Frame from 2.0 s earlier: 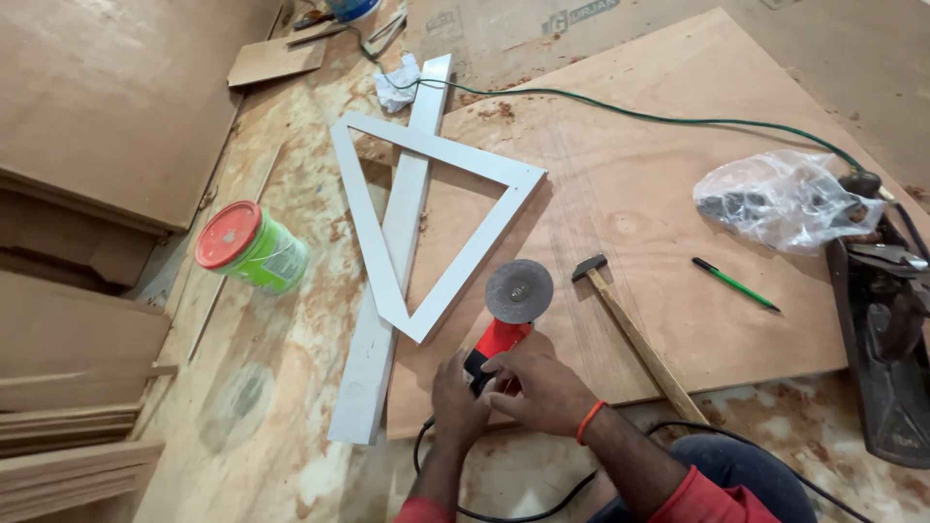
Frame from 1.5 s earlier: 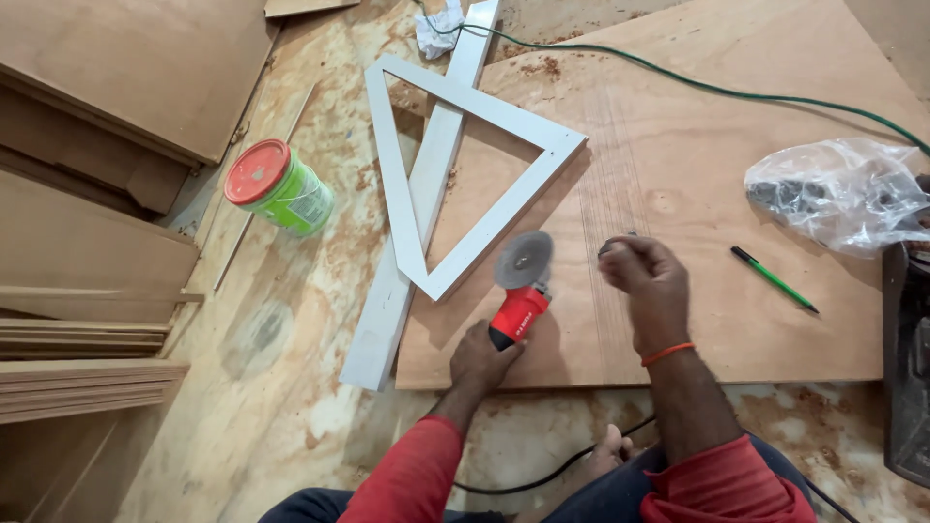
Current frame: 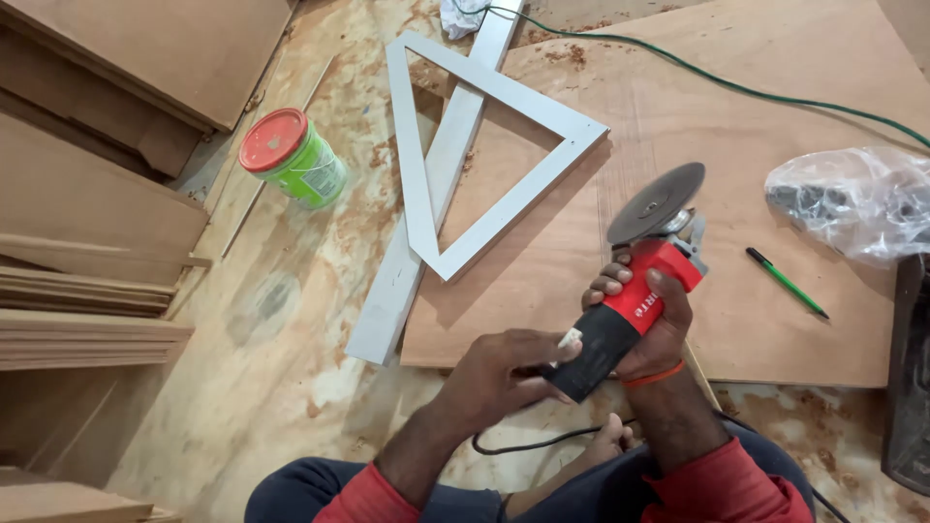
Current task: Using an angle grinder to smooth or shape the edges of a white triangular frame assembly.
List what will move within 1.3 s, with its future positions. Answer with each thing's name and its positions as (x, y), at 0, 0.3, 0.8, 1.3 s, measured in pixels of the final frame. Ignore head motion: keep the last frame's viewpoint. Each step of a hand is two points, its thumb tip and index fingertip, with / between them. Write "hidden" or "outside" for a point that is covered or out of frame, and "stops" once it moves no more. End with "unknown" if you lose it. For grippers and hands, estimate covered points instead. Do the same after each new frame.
red and black angle grinder: (639, 298) (646, 286) (673, 237) (672, 234)
white triangular frame: (520, 200) (520, 200) (495, 205) (493, 236)
left hand: (561, 394)/(577, 344) (533, 333)/(543, 304) (420, 196)/(375, 185) (406, 203)/(366, 190)
right hand: (655, 276)/(630, 259) (673, 261)/(653, 252) (714, 223)/(696, 226) (709, 219)/(692, 220)

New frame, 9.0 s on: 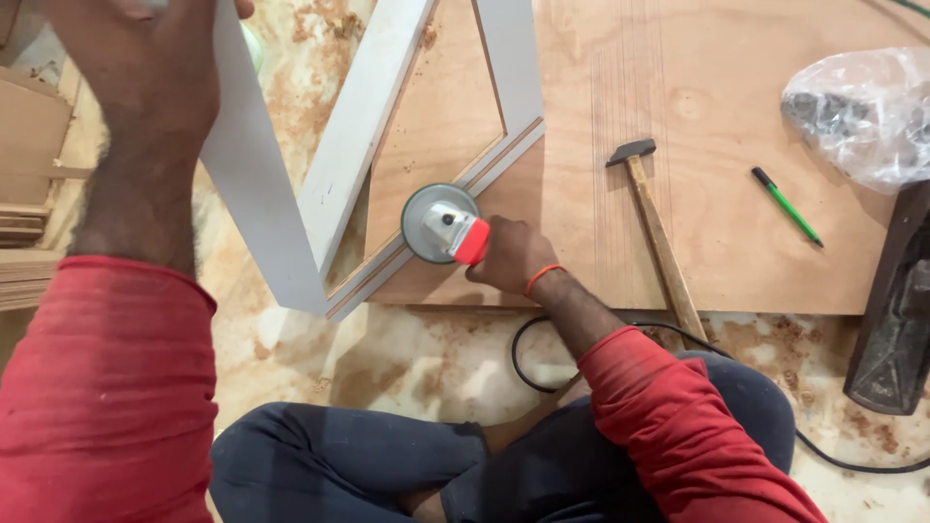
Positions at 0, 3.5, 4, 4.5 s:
red and black angle grinder: (469, 241) (569, 183) (579, 190) (614, 163)
white triangular frame: hidden hidden (416, 112) (386, 132)
right hand: (474, 272)/(492, 247) (556, 222)/(575, 206) (570, 227)/(588, 216) (598, 202)/(613, 190)

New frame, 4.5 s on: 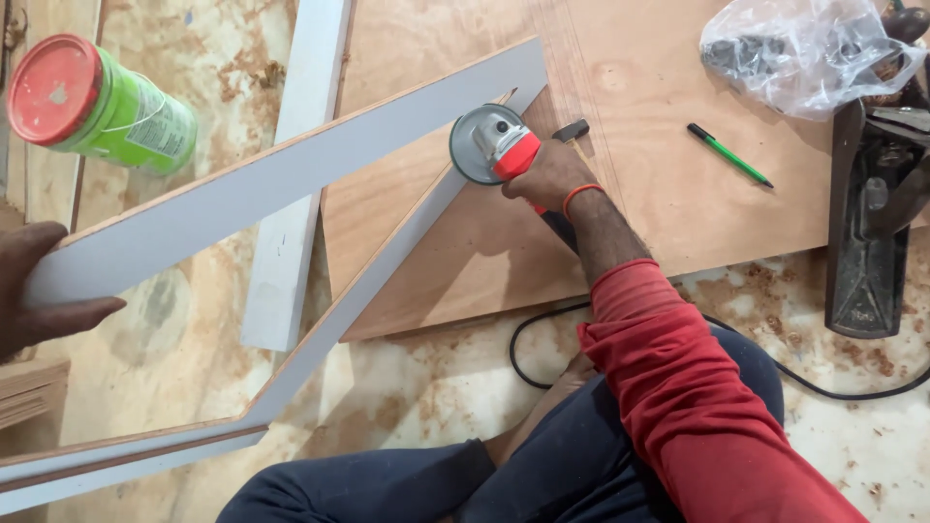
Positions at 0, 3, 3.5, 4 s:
red and black angle grinder: (516, 157) (385, 291) (392, 287) (517, 185)
white triangular frame: (298, 171) (436, 165) hidden hidden
left hand: (108, 310)/(77, 271) outside unknown
right hand: (509, 196)/(523, 182) (399, 315)/(401, 290) (410, 312)/(418, 291) (505, 223)/(522, 206)

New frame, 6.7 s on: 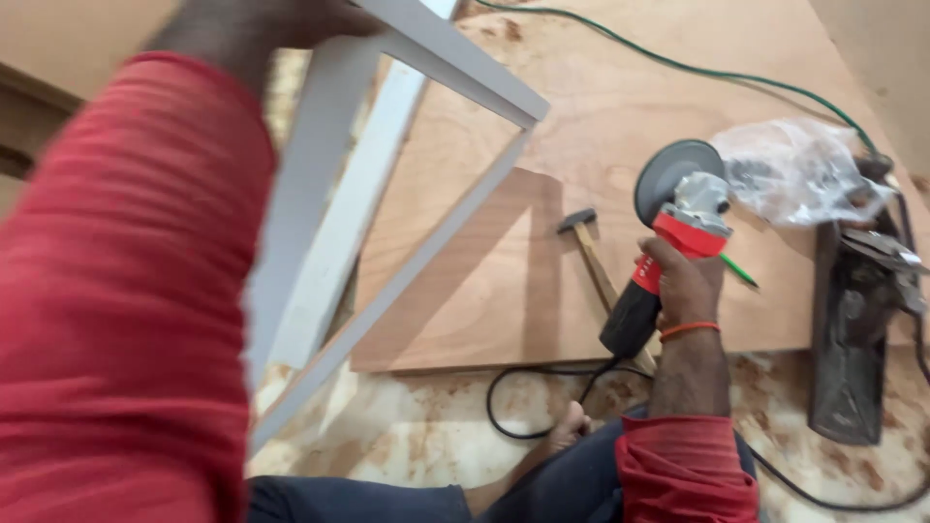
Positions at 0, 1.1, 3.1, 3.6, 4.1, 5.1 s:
red and black angle grinder: (680, 241) (540, 276) (415, 353) (447, 311) (453, 303) (408, 351)
white triangular frame: (414, 261) hidden hidden (444, 243) (367, 308) (414, 272)
right hand: (648, 240)/(664, 227) (522, 301)/(537, 286) (419, 375)/(427, 349) (440, 342)/(453, 320) (447, 332)/(460, 312) (413, 376)/(419, 350)

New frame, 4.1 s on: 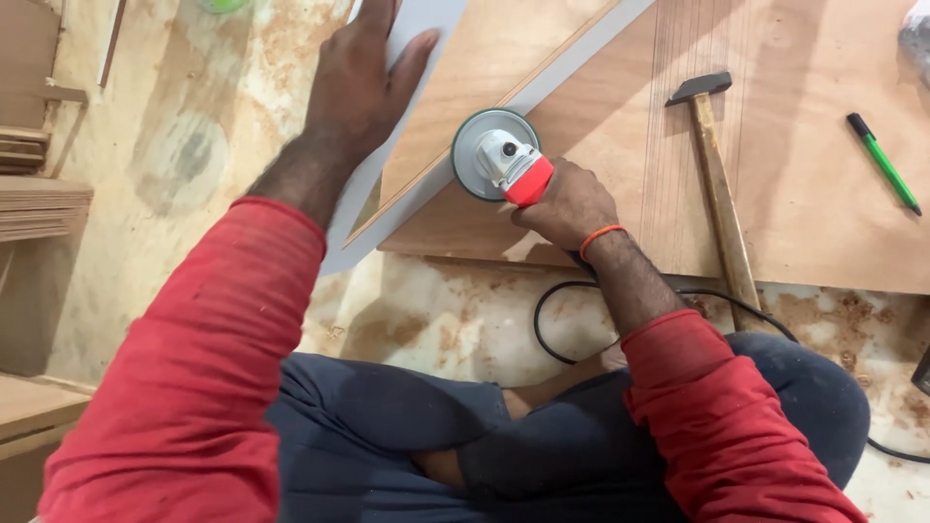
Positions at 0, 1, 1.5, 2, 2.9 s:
red and black angle grinder: (527, 182) (466, 236) (518, 194) (538, 179) (606, 135)
white triangular frame: (429, 182) (492, 135) (416, 215) (413, 215) (398, 241)
left hand: (428, 38)/outside (393, 84)/(335, 62) (385, 120)/(316, 86) (293, 206)/(231, 177) (236, 278)/(174, 259)
right hand: (518, 219)/(534, 193) (472, 266)/(478, 235) (508, 232)/(529, 204) (529, 217)/(550, 190) (590, 174)/(608, 155)

